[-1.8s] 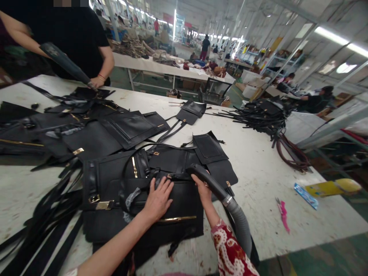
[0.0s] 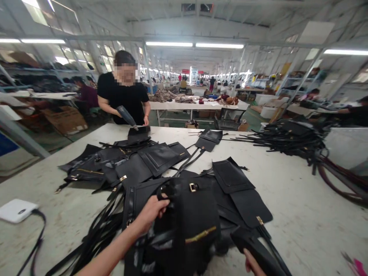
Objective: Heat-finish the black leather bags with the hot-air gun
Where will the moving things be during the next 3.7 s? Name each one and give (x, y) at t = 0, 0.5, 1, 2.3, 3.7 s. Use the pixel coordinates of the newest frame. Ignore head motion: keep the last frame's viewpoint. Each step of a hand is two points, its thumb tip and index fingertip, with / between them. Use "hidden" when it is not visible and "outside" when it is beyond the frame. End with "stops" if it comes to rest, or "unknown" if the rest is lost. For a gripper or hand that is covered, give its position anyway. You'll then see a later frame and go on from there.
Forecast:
black hot-air gun with gray hose: hidden outside (246, 275) hidden (174, 226)
black leather bag with gold zipper: (187, 216) (156, 130) (153, 155) stops
black leather bag with gold zipper and buckles: (140, 201) (140, 201) hidden (160, 230) (151, 229)
left hand: (169, 201)/(167, 206) (144, 132)/(140, 131) unknown

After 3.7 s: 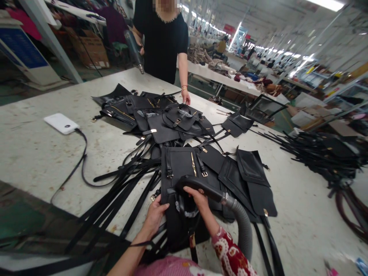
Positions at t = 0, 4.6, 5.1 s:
black hot-air gun with gray hose: (201, 188) (197, 186) (214, 183)
black leather bag with gold zipper and buckles: (183, 182) (184, 189) (170, 194)
left hand: (171, 204)/(170, 193) (174, 184)/(173, 179) (143, 177)/(137, 164)
right hand: (186, 186)/(190, 193) (177, 181)/(182, 172) (198, 174)/(202, 170)

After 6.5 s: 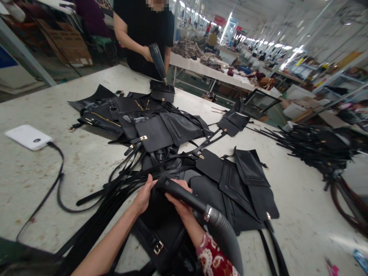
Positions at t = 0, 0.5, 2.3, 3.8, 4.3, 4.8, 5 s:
black hot-air gun with gray hose: (184, 195) (246, 209) (295, 250) (227, 245) (221, 245) (200, 242) (189, 248)
black leather bag with gold zipper and buckles: (164, 226) (170, 227) (202, 181) (176, 194) stops
left hand: (153, 174)/(168, 180) (158, 192)/(154, 190) (214, 212)/(224, 203) (193, 240)/(189, 239) (195, 241)/(194, 243) (164, 253)/(159, 249) (167, 258)/(161, 250)
right hand: (167, 192)/(170, 181) (226, 198)/(230, 193) (273, 232)/(277, 223) (207, 248)/(208, 231) (203, 250)/(203, 232) (180, 253)/(181, 234) (171, 264)/(171, 239)

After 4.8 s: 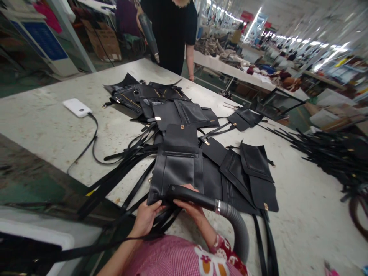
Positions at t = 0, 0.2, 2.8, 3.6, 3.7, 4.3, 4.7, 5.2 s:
black hot-air gun with gray hose: (193, 197) (183, 197) hidden (205, 187) (209, 185) (218, 195) (221, 202) (232, 217)
black leather bag with gold zipper and buckles: (178, 163) (178, 163) (183, 175) (190, 168) (193, 164) (200, 168) (200, 173) (203, 175)
left hand: (163, 201)/(160, 198) (165, 202)/(161, 199) (173, 164)/(174, 163) (181, 167)/(183, 171) (183, 169)/(185, 174) (189, 187)/(188, 182) (192, 181)/(193, 181) (197, 186)/(197, 190)
right hand: (176, 200)/(178, 189) (168, 203)/(170, 189) unknown

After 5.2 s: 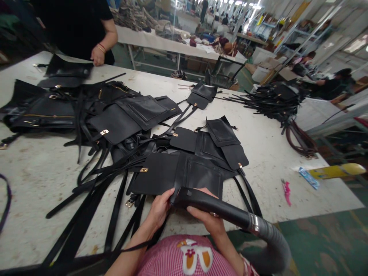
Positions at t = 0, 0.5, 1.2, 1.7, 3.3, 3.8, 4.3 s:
black hot-air gun with gray hose: (212, 205) (222, 206) (217, 210) (222, 201) hidden hidden (199, 168)
black leather bag with gold zipper and buckles: (177, 176) (179, 178) (182, 177) (181, 180) (176, 186) (178, 189) (170, 188)
left hand: (175, 189)/(176, 194) (177, 190)/(178, 193) (180, 189)/(177, 183) (177, 189)/(177, 185) (176, 202)/(171, 195) (178, 172)/(179, 166) (182, 165)/(184, 162)
right hand: (188, 210)/(191, 196) (198, 201)/(203, 190) (194, 205)/(197, 193) (197, 197)/(200, 187) unknown

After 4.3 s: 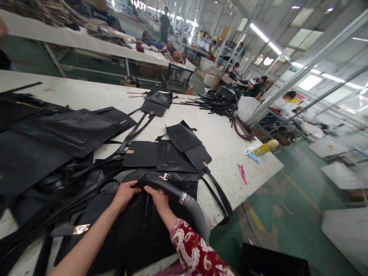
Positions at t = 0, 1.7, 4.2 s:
black hot-air gun with gray hose: (163, 186) (198, 203) hidden
black leather bag with gold zipper and buckles: (129, 226) outside hidden
left hand: (142, 190)/(144, 185) (92, 163)/(93, 152) (177, 140)/(177, 141)
right hand: (146, 187)/(154, 178) (181, 201)/(184, 196) unknown

